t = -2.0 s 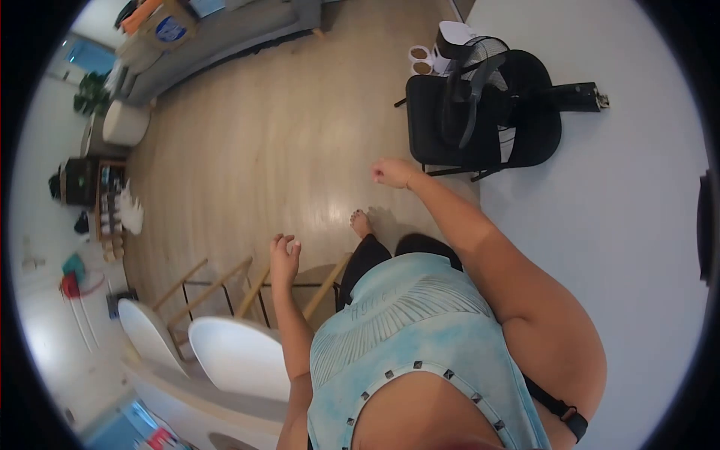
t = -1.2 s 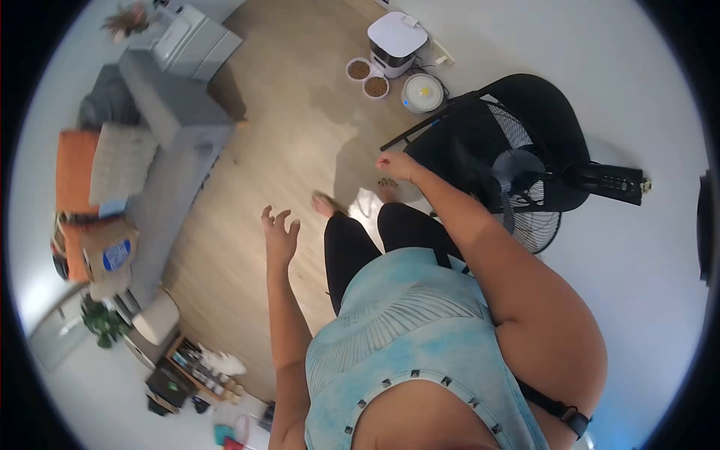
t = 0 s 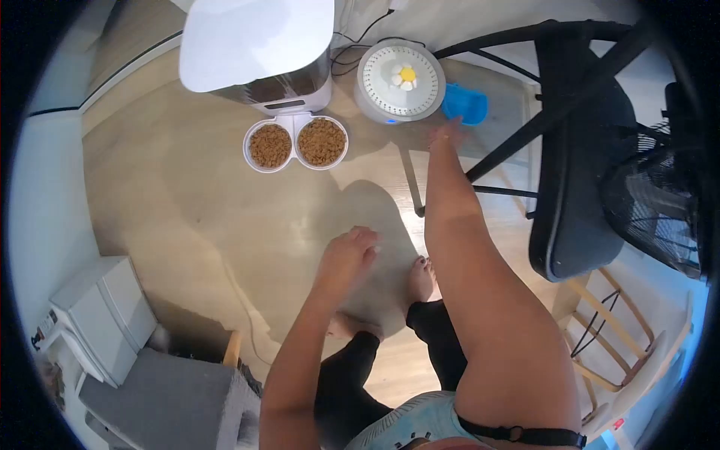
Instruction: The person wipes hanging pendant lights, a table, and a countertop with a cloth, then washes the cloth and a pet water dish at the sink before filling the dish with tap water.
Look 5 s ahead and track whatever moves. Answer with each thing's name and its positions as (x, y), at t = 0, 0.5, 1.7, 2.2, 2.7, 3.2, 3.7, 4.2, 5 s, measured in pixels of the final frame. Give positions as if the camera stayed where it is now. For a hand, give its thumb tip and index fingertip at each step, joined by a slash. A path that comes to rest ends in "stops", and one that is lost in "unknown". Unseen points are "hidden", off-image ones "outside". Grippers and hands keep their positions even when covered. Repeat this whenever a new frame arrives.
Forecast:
blue plastic pet water dish: (465, 105) (457, 119) outside hidden hidden hidden hidden hidden (696, 257)
left hand: (371, 253)/(374, 239) (351, 284)/(352, 273) outside unknown
right hand: (461, 120)/(457, 125) (447, 128)/(446, 122) outside unknown

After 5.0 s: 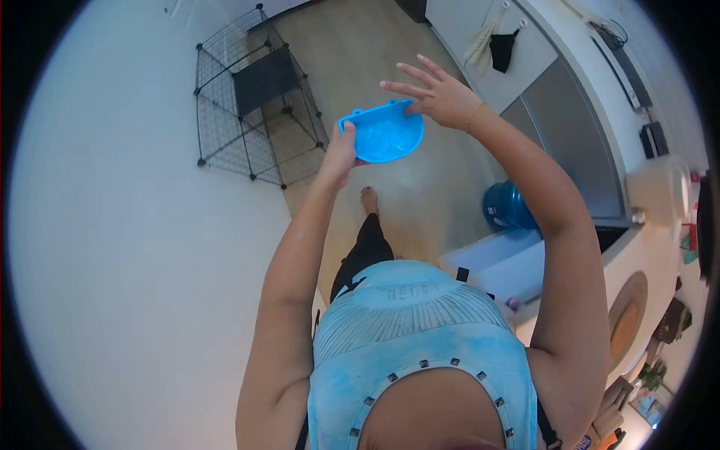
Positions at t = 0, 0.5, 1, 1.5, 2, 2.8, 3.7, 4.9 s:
blue plastic pet water dish: (381, 132) outside outside outside outside outside outside outside
left hand: (350, 116)/(356, 116) outside outside outside outside outside outside outside
right hand: (426, 109)/(409, 116) outside outside outside outside outside outside outside

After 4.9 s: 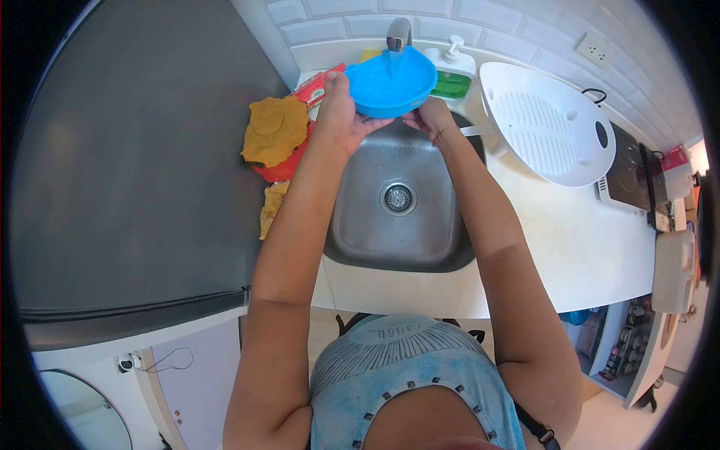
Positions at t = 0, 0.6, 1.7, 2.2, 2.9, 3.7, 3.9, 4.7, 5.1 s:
blue plastic pet water dish: (390, 82) (387, 87) (386, 92) (382, 97) (411, 165) (565, 383) (565, 413) outside (602, 449)
left hand: (335, 72)/(363, 71) (334, 76)/(353, 79) (336, 81)/(350, 85) (335, 86)/(343, 88) (363, 143)/(380, 142) (572, 355)/(571, 358) (562, 385)/(557, 392) (568, 410)/(564, 406) (587, 431)/(583, 428)
right hand: (411, 95)/(404, 100) (410, 97)/(403, 101) (412, 93)/(404, 98) (413, 98)/(405, 102) (477, 181)/(478, 172) (579, 399)/(568, 400) (569, 429)/(559, 431) outside outside

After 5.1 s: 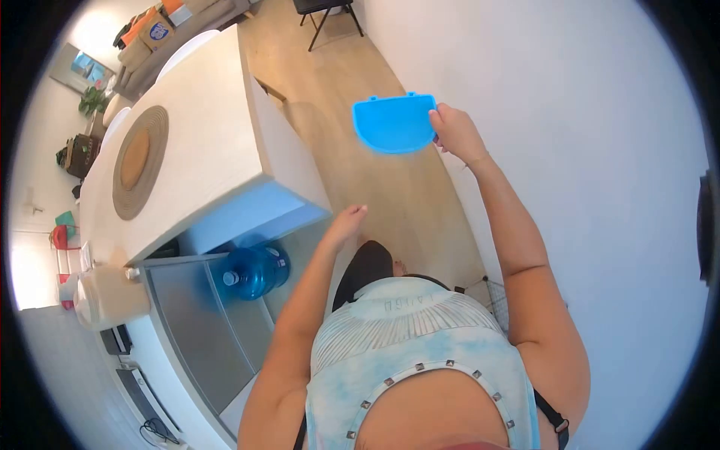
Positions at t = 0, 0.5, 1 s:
blue plastic pet water dish: (395, 123) (346, 18) outside
left hand: (366, 207)/(367, 211) (332, 41)/(345, 41) (292, 5)/(301, 4)
right hand: (433, 112)/(435, 124) (368, 6)/(373, 15) outside

